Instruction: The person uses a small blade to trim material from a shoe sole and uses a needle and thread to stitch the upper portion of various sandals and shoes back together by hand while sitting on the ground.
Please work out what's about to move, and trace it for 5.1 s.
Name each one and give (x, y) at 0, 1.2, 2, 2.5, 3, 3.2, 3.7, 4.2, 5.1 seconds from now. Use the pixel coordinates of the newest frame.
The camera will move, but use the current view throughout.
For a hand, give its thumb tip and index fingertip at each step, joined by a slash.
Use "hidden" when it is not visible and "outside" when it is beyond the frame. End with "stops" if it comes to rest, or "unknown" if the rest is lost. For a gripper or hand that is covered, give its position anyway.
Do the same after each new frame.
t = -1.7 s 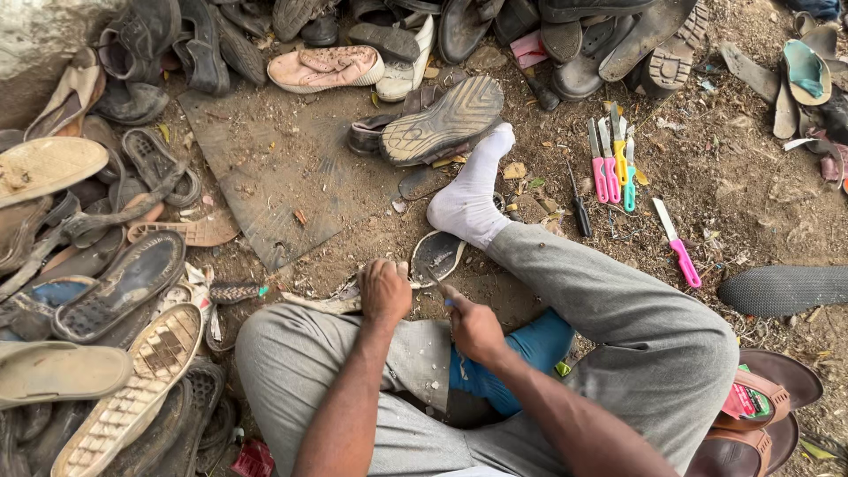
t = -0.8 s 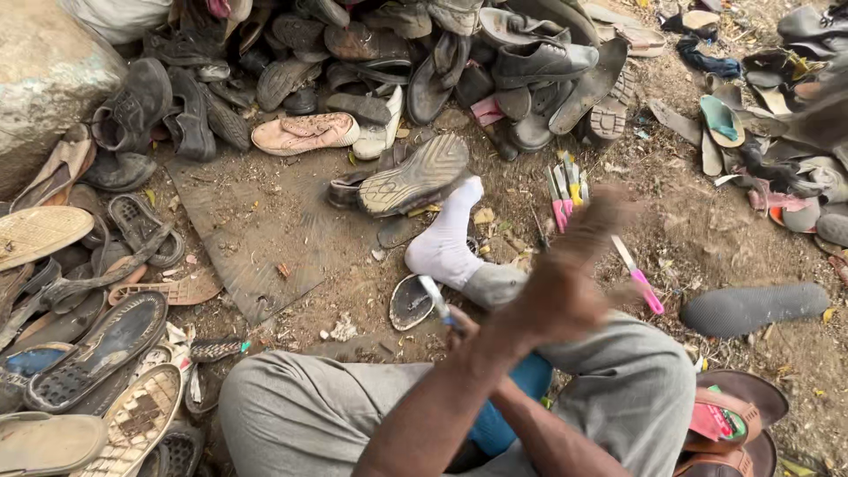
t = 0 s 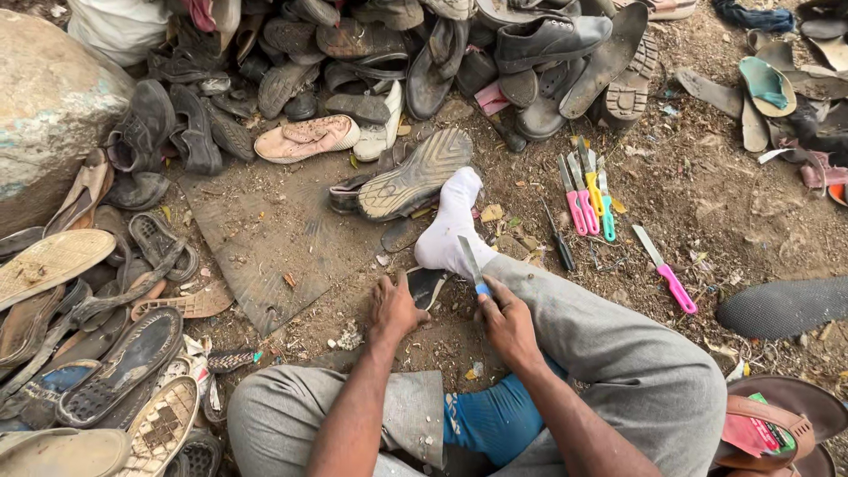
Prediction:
blue-handled knife: (474, 269) (433, 300) (444, 342) (439, 342) (437, 342) (448, 335) (453, 321) (459, 308) (429, 291)
brown sandal with wavy-tread sole: (416, 175) (408, 159) (362, 295) (338, 283) (380, 292) (385, 285) (384, 291) (378, 306) (379, 310)
left hand: (429, 318)/(396, 267) (374, 183)/(360, 170) (354, 327)/(307, 305) (312, 304)/(317, 334) (373, 327)/(363, 307) (374, 335)/(365, 313) (412, 300)/(393, 299) (419, 275)/(408, 260) (408, 265)/(404, 263)
right hand: (481, 299)/(481, 278) (446, 324)/(440, 302) (446, 346)/(445, 328) (454, 358)/(456, 338) (457, 357)/(456, 338) (470, 344)/(474, 347) (463, 350)/(476, 342) (468, 324)/(469, 315) (438, 306)/(439, 299)

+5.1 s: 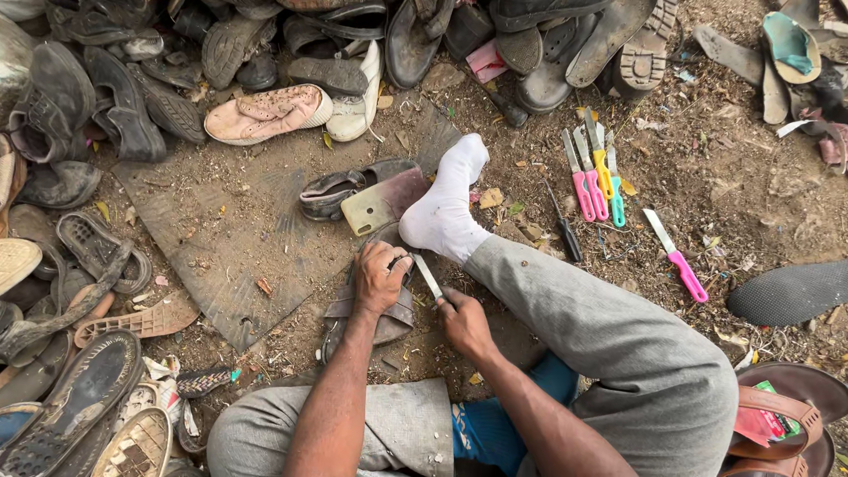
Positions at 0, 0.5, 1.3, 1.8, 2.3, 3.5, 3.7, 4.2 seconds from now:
blue-handled knife: (431, 282) (423, 285) (418, 270) (415, 266) (419, 275) (413, 320) (402, 309) (394, 315)
brown sandal with wavy-tread sole: (376, 302) (372, 302) (385, 299) (384, 294) (389, 292) (384, 288) (377, 293) (378, 285)
left hand: (409, 258)/(404, 255) (408, 256)/(403, 256) (388, 241)/(387, 244) (380, 246)/(384, 246) (383, 245)/(387, 247) (365, 250)/(364, 249) (363, 250)/(357, 246) (353, 247)/(357, 244)
right hand: (442, 299)/(442, 290) (429, 300)/(428, 287) (423, 280)/(422, 271) (427, 295)/(425, 288) (427, 287)/(426, 277) (423, 331)/(419, 325) (405, 315)/(404, 319) (406, 333)/(407, 326)

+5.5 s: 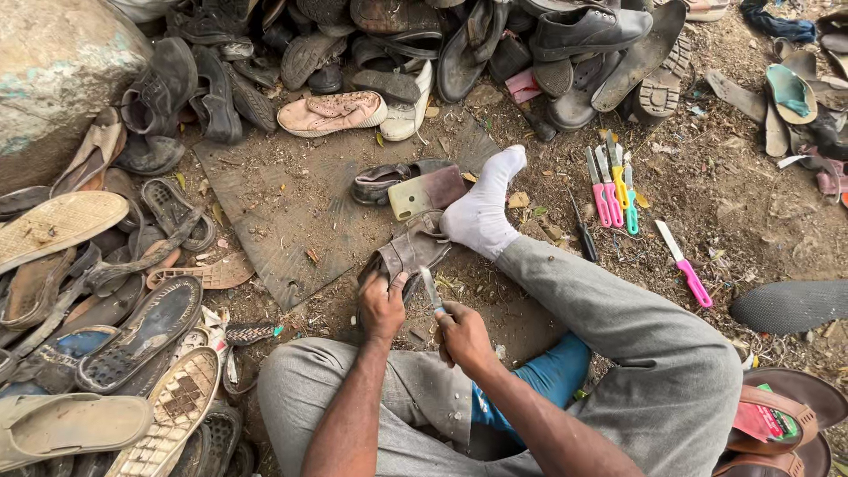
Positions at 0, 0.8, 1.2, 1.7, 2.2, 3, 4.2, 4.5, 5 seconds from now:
blue-handled knife: (432, 293) (390, 337) (440, 280) (413, 249) (392, 271) (369, 283) (675, 225) (711, 246) (543, 312)
brown sandal with wavy-tread sole: (408, 254) (409, 269) (408, 268) (395, 273) (385, 266) (379, 261) (417, 256) (435, 279) (478, 276)
brown sandal strap upper: hidden (374, 256) (360, 227) (392, 234) (344, 240) (317, 237) (625, 207) hidden hidden
left hand: (402, 274)/(396, 283) (353, 257)/(365, 270) (380, 247)/(324, 234) (383, 243)/(386, 235) (340, 238)/(340, 234) (313, 232)/(311, 219) (429, 281)/(398, 268) (433, 292)/(412, 273) (443, 297)/(422, 292)
right hand: (437, 313)/(431, 318) (405, 349)/(404, 339) (444, 296)/(442, 297) (411, 253)/(405, 244) (396, 288)/(398, 270) (372, 291)/(371, 274) (651, 251)/(641, 254) (675, 263)/(660, 266) (518, 314)/(538, 306)

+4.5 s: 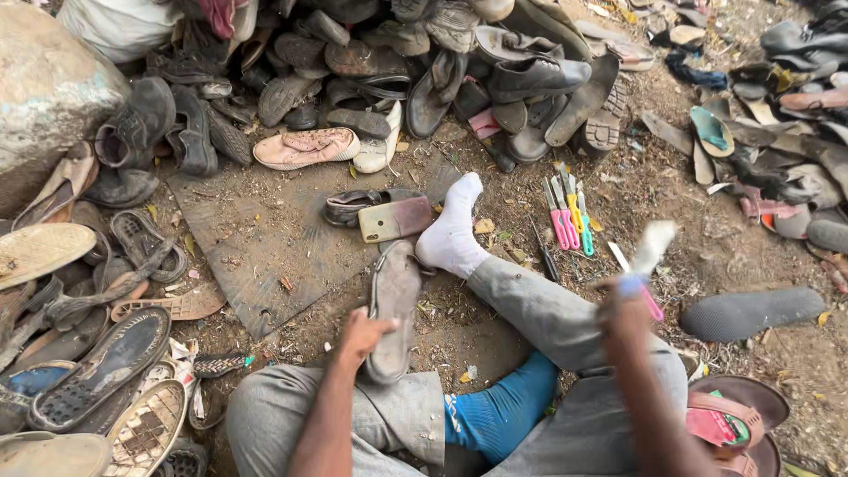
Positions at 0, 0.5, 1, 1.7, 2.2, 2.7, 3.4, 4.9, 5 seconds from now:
blue-handled knife: (640, 268) (499, 337) (560, 273) (519, 305) (504, 307) (402, 354) (386, 329) (428, 300) (420, 302)
brown sandal with wavy-tread sole: (394, 311) (434, 306) (460, 323) (422, 372) (437, 383) (365, 317) (377, 321) (416, 316) (415, 314)
left hand: (392, 324)/(371, 306) (401, 328)/(380, 324) (416, 364)/(408, 333) (345, 346)/(343, 363) (359, 330)/(361, 359) (281, 330)/(303, 328) (355, 343)/(352, 318) (407, 337)/(399, 312) (398, 331)/(393, 312)
right hand: (612, 285)/(600, 288) (474, 341)/(492, 332) (517, 291)/(533, 280) (483, 346)/(485, 322) (498, 317)/(490, 319) (386, 376)/(400, 347) (366, 356)/(379, 330) (418, 316)/(418, 348) (404, 324)/(410, 350)

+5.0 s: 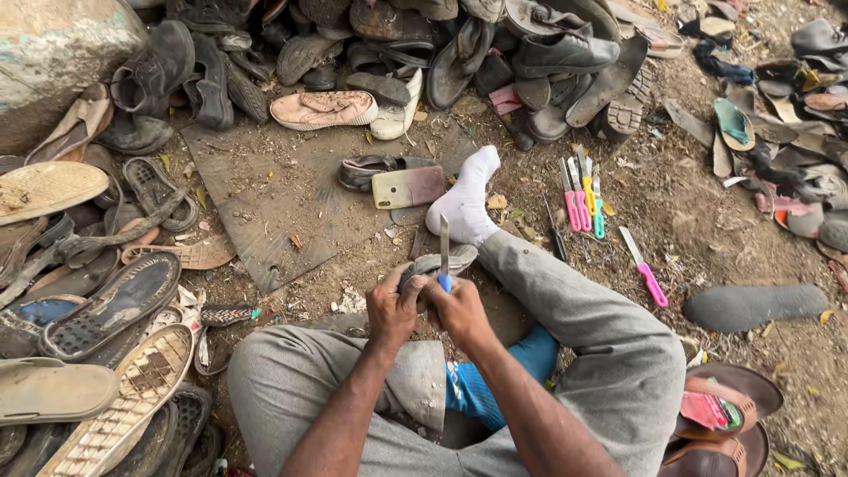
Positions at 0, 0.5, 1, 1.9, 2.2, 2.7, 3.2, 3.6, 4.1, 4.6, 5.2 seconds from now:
blue-handled knife: (444, 254) (442, 274) (409, 248) (340, 264) (385, 301) (429, 257) (406, 306) stops
brown sandal with wavy-tread sole: (436, 266) (437, 267) (427, 257) (358, 248) (345, 252) (343, 239) (374, 236) (352, 226) (311, 200) (416, 264) (370, 244)
torn brown insole piece: hidden hidden hidden hidden (375, 294) (347, 255) (365, 255) (378, 255) (493, 317) hidden hidden
left hand: (421, 277)/(414, 264) (409, 246)/(404, 263) (389, 251)/(386, 254) (295, 216)/(315, 235) (289, 200)/(306, 233) (298, 196)/(295, 229) (375, 224)/(356, 214) (341, 216)/(341, 221) (260, 158)/(274, 168) (377, 225)/(385, 228) (370, 266)/(357, 281)
right hand: (424, 276)/(428, 302) (427, 287)/(425, 303) (403, 265)/(408, 289) (347, 282)/(352, 288) (397, 324)/(393, 320) (431, 277)/(428, 288) (400, 235)/(374, 256) (369, 265)/(381, 278) (471, 330)/(474, 317) (493, 305)/(492, 297) (401, 309)/(422, 266)

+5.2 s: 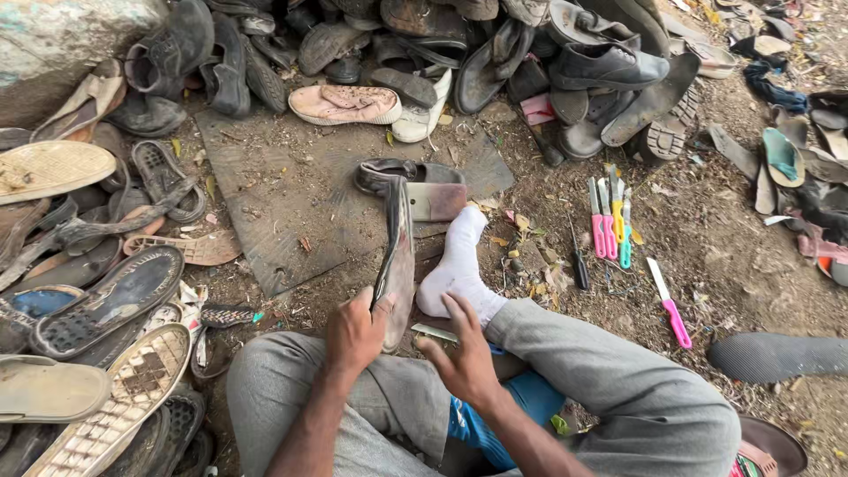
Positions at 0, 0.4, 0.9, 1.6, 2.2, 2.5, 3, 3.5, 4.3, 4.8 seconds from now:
blue-handled knife: (444, 334) (444, 334) (443, 335) (442, 336) (484, 292) (440, 243) (427, 283) (434, 344) (430, 326) (430, 326)
brown sandal with wavy-tread sole: (395, 265) (415, 265) (440, 259) (344, 272) (419, 272) (417, 254) (409, 255) (411, 267) (438, 233) (430, 238)
left hand: (394, 290)/(378, 303) (400, 295)/(392, 271) (430, 282)/(435, 303) (305, 264)/(290, 269) (414, 268)/(400, 276) (392, 233)/(381, 262) (385, 235)/(390, 245) (375, 235)/(372, 263) (419, 227)/(425, 236) (417, 257)/(417, 273)
right hand: (424, 340)/(449, 295) (404, 298)/(432, 261) (452, 288)/(451, 297) (463, 366)/(461, 339) (495, 319)/(489, 323) (445, 277)/(447, 251) (433, 328)/(440, 287) (438, 383)/(437, 350) (435, 286)/(456, 277) (429, 263)/(456, 269)

